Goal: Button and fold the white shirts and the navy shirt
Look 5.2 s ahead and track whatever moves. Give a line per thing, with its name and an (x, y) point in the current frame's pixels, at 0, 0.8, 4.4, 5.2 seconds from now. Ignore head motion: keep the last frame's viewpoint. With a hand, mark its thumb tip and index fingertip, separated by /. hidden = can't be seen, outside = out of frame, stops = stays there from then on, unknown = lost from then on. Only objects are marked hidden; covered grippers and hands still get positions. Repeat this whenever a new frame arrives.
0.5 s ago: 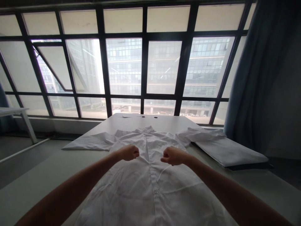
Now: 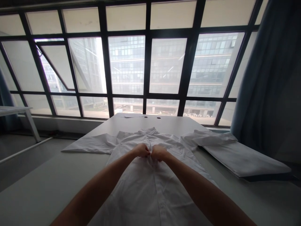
left hand: (152, 153)/(151, 154) (152, 153)/(149, 156) (149, 144)/(147, 146) (152, 143)/(150, 147)
right hand: (144, 154)/(148, 155) (154, 153)/(152, 154) (149, 145)/(151, 147) (150, 144)/(151, 146)

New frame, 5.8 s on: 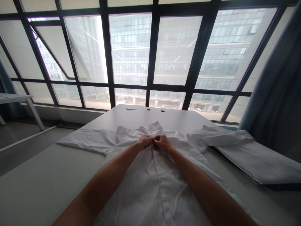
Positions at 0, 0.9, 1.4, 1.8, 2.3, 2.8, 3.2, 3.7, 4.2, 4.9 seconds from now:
left hand: (155, 137)/(152, 141) (148, 147)/(148, 140) (142, 131)/(147, 128) (143, 129)/(146, 129) (145, 132)/(143, 135) (147, 128)/(145, 129) (145, 126)/(146, 124) (146, 134)/(148, 131) (143, 125)/(142, 119) (144, 129)/(146, 122)
right hand: (152, 140)/(153, 141) (160, 147)/(162, 141) (158, 134)/(154, 129) (163, 133)/(159, 133) (163, 129)/(166, 139) (162, 132)/(162, 133) (165, 125)/(168, 132) (168, 122)/(166, 122) (166, 132)/(168, 134) (165, 131)/(164, 129)

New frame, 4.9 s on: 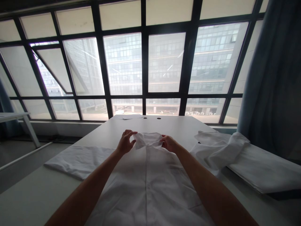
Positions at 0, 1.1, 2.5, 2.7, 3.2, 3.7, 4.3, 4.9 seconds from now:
left hand: (137, 141)/(138, 133) (142, 144)/(143, 147) (138, 145)/(140, 147) (136, 141)/(138, 143) (161, 150)/(158, 151) (159, 147)/(156, 148) (148, 146)/(148, 147) (154, 143)/(150, 148)
right hand: (159, 141)/(158, 138) (143, 151)/(147, 153) (160, 144)/(161, 144) (160, 143)/(162, 143) (164, 143)/(162, 137) (160, 144)/(157, 143) (159, 142)/(162, 143) (157, 145)/(158, 144)

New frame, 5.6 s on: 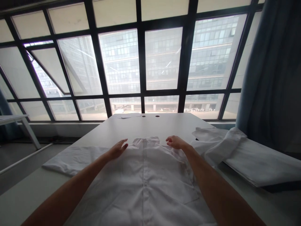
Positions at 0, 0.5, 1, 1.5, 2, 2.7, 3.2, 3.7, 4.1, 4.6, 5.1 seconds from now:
white button-up shirt: (145, 183) (145, 183) (147, 178) (148, 169) (147, 174) (146, 207) (143, 201) (147, 195) (148, 185) stops
left hand: (128, 145)/(128, 140) (116, 148)/(116, 144) (128, 149)/(129, 144) (121, 138)/(120, 135) unknown
right hand: (168, 143)/(165, 139) (172, 146)/(170, 142) (158, 150)/(162, 143) (157, 140)/(160, 136) (166, 150)/(169, 148) (166, 152)/(160, 160) (160, 175)/(154, 150) (186, 199)/(188, 198) (184, 215)/outside outside/(210, 225) outside/(203, 219)

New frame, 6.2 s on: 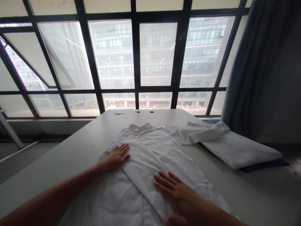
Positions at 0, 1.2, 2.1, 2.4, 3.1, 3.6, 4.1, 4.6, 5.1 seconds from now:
white button-up shirt: (143, 172) hidden (140, 186) (143, 183) (143, 182) (146, 175) (146, 161) (147, 161) (144, 163)
left hand: (128, 154)/(129, 146) (115, 146)/(116, 141) (102, 185)/(109, 175) unknown

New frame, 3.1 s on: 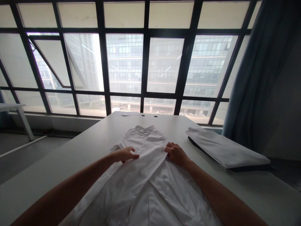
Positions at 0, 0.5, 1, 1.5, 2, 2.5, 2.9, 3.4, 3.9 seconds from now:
white button-up shirt: (148, 172) (150, 168) (150, 158) (151, 157) (149, 158) (145, 157) (144, 159) (147, 157) (148, 158)
left hand: (141, 159)/(137, 156) (152, 148)/(152, 147) (167, 137)/(166, 134) (161, 137)/(161, 134) (151, 153)/(154, 147) (145, 178)/(155, 169) (140, 186)/(152, 182) (145, 175)/(153, 161) (128, 172)/(136, 163)
right hand: (169, 152)/(165, 152) (167, 149)/(166, 149) (167, 149)/(167, 144) (168, 149)/(168, 144) (162, 146)/(160, 141) (154, 134)/(156, 131) (155, 134)/(158, 131) (152, 147)/(154, 141) (163, 141)/(166, 138)

